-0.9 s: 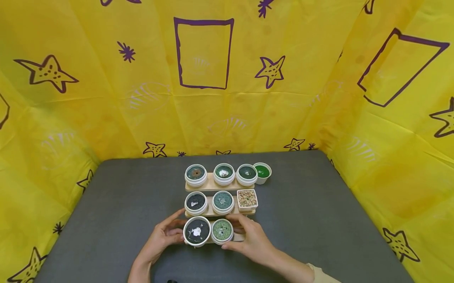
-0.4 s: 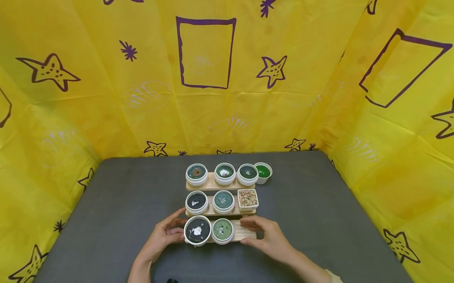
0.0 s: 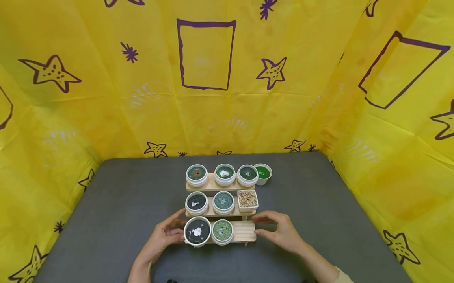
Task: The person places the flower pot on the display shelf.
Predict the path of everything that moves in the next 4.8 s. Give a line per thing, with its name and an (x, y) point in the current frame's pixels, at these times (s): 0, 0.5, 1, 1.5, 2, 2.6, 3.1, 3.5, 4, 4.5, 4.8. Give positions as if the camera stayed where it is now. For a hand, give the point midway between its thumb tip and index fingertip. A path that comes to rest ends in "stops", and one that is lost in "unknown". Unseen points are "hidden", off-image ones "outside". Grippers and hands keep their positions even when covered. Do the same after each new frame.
white pot with bright green filling: (263, 174) (263, 174) (263, 174) (263, 174) (263, 174) (263, 174) (264, 177) (265, 183) (268, 193) (273, 205) (273, 212)
right hand: (252, 228) (265, 204) (270, 179) (266, 172) (265, 172) (264, 173) (265, 176) (267, 183) (271, 194) (276, 205) (277, 212)

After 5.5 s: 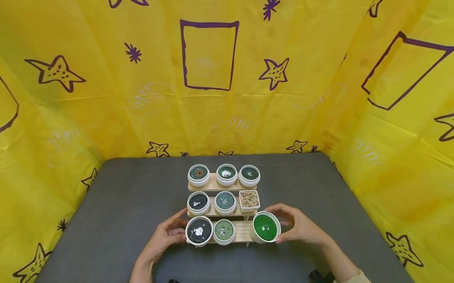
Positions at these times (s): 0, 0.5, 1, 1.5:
white pot with bright green filling: (265, 227) (258, 227) (256, 228) hidden
right hand: (268, 228) (262, 228) (259, 229) unknown

